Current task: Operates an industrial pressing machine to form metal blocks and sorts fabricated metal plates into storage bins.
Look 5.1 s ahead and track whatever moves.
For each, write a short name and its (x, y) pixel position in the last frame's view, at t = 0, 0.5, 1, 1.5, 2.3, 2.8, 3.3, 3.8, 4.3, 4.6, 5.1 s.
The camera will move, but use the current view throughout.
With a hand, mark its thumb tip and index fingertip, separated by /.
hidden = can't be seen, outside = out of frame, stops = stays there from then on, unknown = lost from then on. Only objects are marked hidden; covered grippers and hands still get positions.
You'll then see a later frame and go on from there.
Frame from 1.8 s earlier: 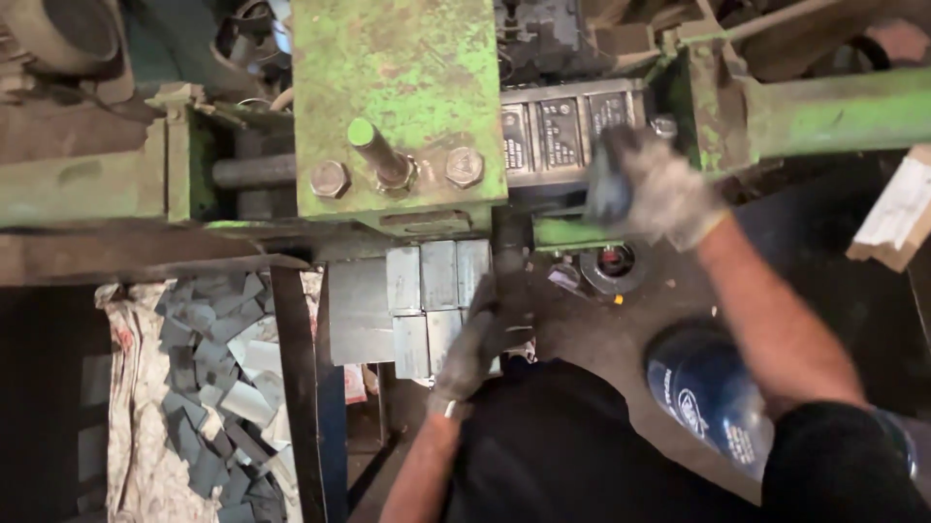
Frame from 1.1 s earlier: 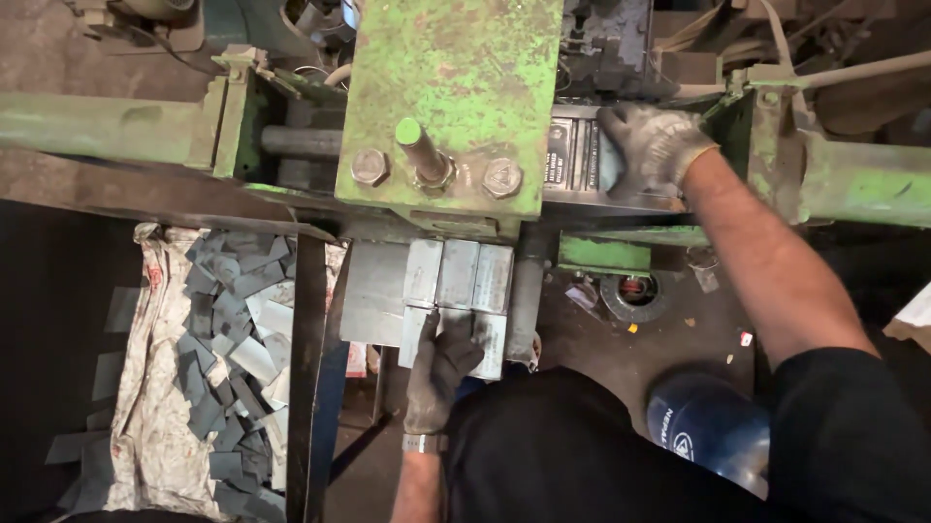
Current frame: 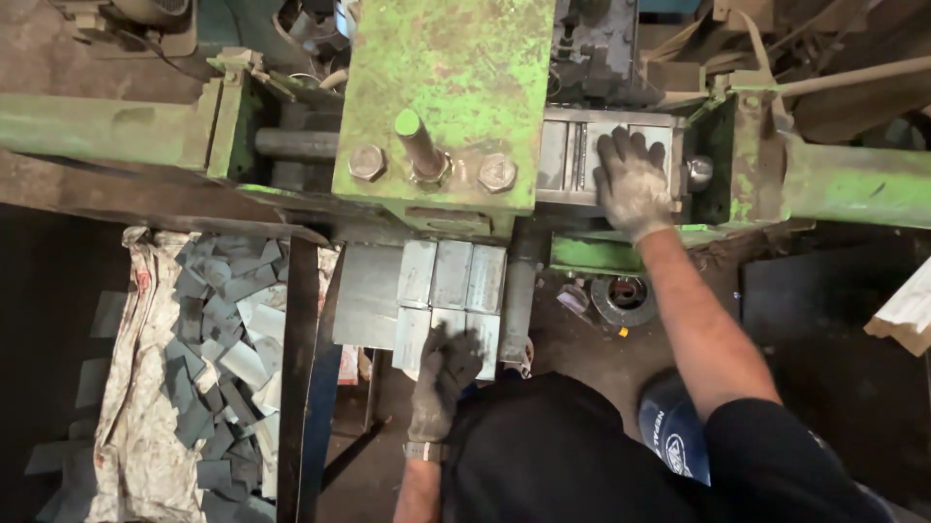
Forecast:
gray rectangular metal plate: (598, 153) (365, 100) stops
gray rectangular metal plate: hidden hidden hidden hidden hidden hidden hidden hidden (236, 507) (285, 507) (261, 518)
gray rectangular metal plate: hidden hidden hidden hidden hidden hidden (193, 445) (200, 471) (192, 470) (199, 464) (209, 468)
left hand: (433, 354)/(444, 324) (433, 364)/(446, 332) (435, 365)/(445, 336) (411, 381)/(423, 350) (397, 390)/(399, 368) (244, 469)/(224, 479) (224, 483)/(202, 512) (226, 500)/outside (266, 508)/(263, 505) (305, 515)/(306, 511) (281, 522)/(270, 514)
right hand: (595, 176)/(600, 147) (617, 173)/(636, 155) (557, 176)/(570, 138) (561, 289)/(566, 261) (610, 282)/(590, 259) unknown

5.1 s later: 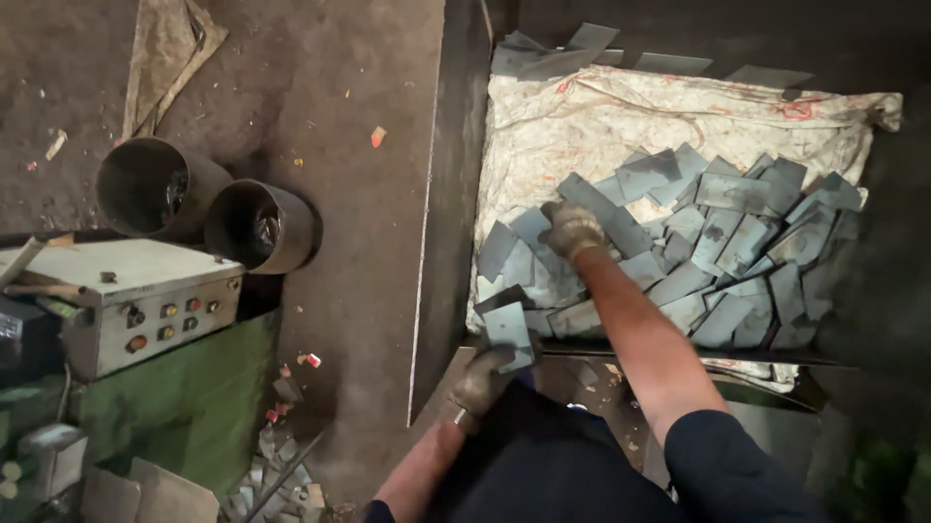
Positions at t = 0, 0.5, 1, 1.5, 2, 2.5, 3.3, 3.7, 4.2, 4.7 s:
gray rectangular metal plate: (508, 334) (615, 434) outside outside (712, 404) (715, 397) (761, 512) (755, 508) (759, 495) (782, 450)
gray rectangular metal plate: (535, 230) (630, 343) hidden hidden hidden hidden hidden hidden hidden hidden
left hand: (510, 366)/(516, 350) (559, 317)/(570, 335) outside outside (690, 422)/(690, 429) (684, 408)/(691, 417) outside outside (726, 500)/(737, 515) (776, 466)/(788, 467)
right hand: (541, 239)/(546, 208) (640, 343)/(638, 311) outside outside outside outside outside outside outside outside

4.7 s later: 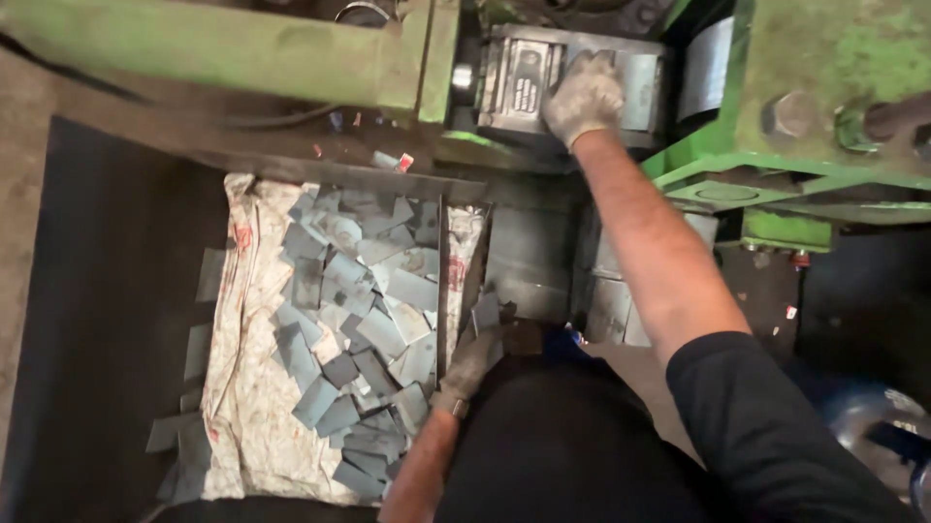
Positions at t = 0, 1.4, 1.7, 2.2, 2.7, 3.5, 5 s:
gray rectangular metal plate: (586, 80) (624, 299) (621, 294) hidden hidden (611, 300) hidden
gray rectangular metal plate: (637, 90) (637, 90) (637, 90) (637, 90) (634, 69) (706, 304) hidden
gray rectangular metal plate: (484, 315) (552, 299) (553, 296) (530, 296) (505, 300) (554, 299) (531, 260)
left hand: (494, 327)/(503, 305) (563, 311)/(576, 314) (563, 311)/(578, 314) (546, 322)/(554, 318) (506, 329)/(523, 318) (567, 315)/(572, 316) (542, 310)/(552, 273)
right hand: (544, 78)/(584, 61) (619, 336)/(641, 276) (619, 330)/(639, 269) (573, 206)/(598, 162) (605, 87)/(622, 68) (717, 315)/(730, 298) (539, 307)/(529, 215)

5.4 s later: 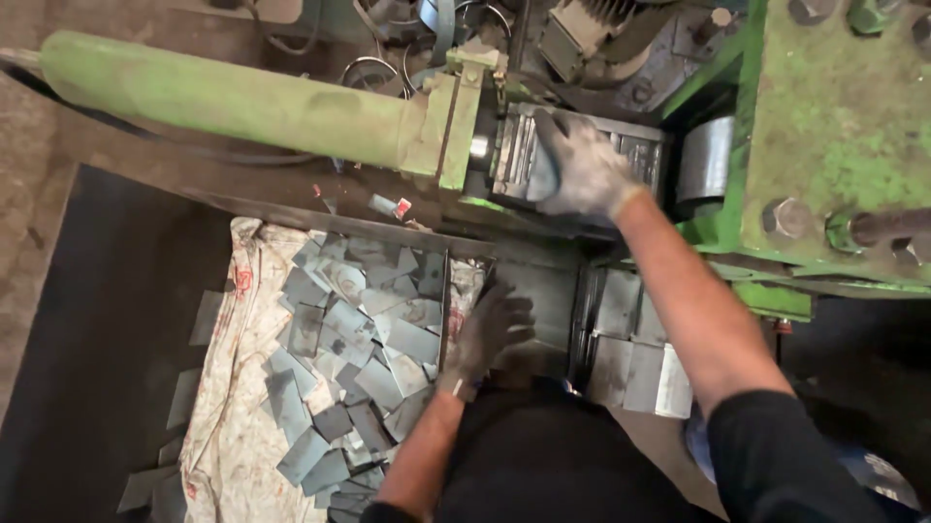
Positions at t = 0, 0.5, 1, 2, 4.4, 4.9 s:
gray rectangular metal plate: (541, 167) (544, 138) (544, 138) (544, 138) hidden hidden
left hand: (498, 293)/(515, 287) (476, 316)/(497, 315) (492, 315)/(509, 316) (475, 341)/(497, 333) outside (340, 513)/outside
right hand: (543, 215)/(545, 115) (591, 180)/(590, 83) (633, 180)/(631, 127) (545, 154)/(549, 120) (767, 379)/(749, 367) (419, 473)/(405, 443)

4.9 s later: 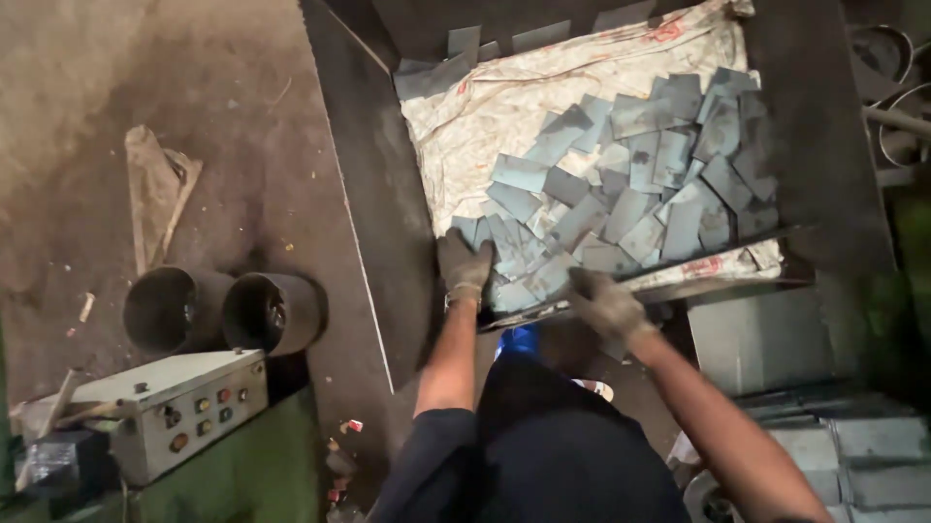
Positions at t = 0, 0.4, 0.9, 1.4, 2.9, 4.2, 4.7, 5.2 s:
small bunch of gray metal plates: hidden hidden hidden (552, 241) (741, 394) (633, 331) (589, 341) (553, 350)
left hand: (490, 242)/(457, 231) (494, 244)/(450, 231) (475, 239)/(446, 228) (479, 219)/(466, 208) (596, 268)/(595, 236) (622, 349)/(626, 336) (506, 384)/(516, 355) (554, 368)/(555, 333)
right hand: (569, 294)/(578, 271) (490, 248)/(520, 234) (471, 247)/(489, 234) (566, 248)/(567, 227) (770, 420)/(779, 383) outside outside outside

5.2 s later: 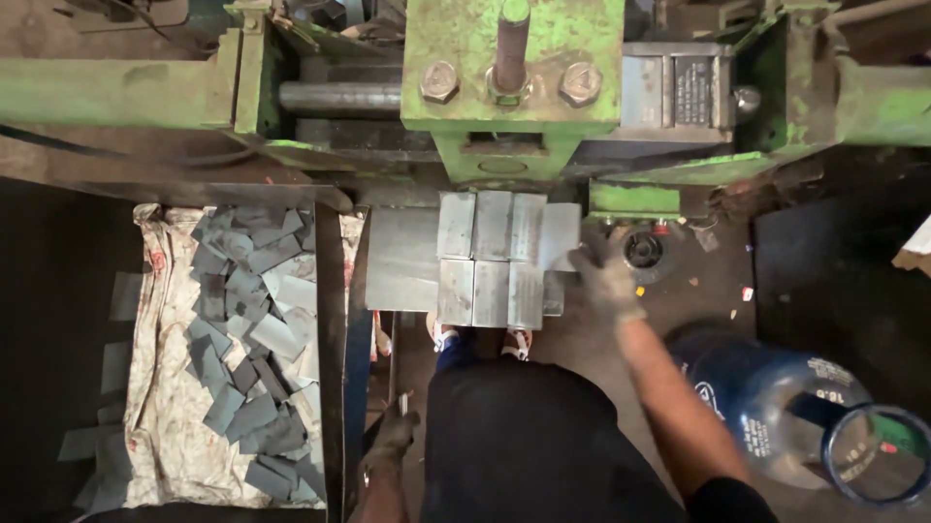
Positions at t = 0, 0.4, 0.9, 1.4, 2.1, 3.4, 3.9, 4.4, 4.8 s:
gray rectangular metal plate: hidden hidden hidden hidden hidden (595, 199) (448, 224) (448, 217) (459, 210)
gray rectangular metal plate: (642, 90) (642, 90) (642, 121) (643, 152) (516, 218) (520, 217) hidden hidden hidden
gray rectangular metal plate: (560, 237) (529, 230) (534, 223) (534, 223) hidden hidden hidden hidden hidden
small bunch of gray metal plates: (403, 405) (382, 392) (379, 380) (366, 365) (393, 252) (416, 235) (420, 237) (432, 233) (488, 276)
left hand: (414, 413)/(394, 396) (397, 392)/(390, 393) (394, 387)/(388, 382) (380, 370)/(375, 382) (401, 269)/(402, 237) (426, 250)/(425, 221) (424, 252)/(431, 229) (437, 252)/(436, 219) (500, 290)/(517, 289)
right hand: (572, 257)/(582, 232) (537, 247)/(548, 230) (649, 115)/(662, 107) (672, 155)/(682, 135) (494, 236)/(510, 219) (609, 220)/(623, 194) (463, 241)/(473, 216) (467, 248)/(468, 216) (478, 310)/(488, 235)

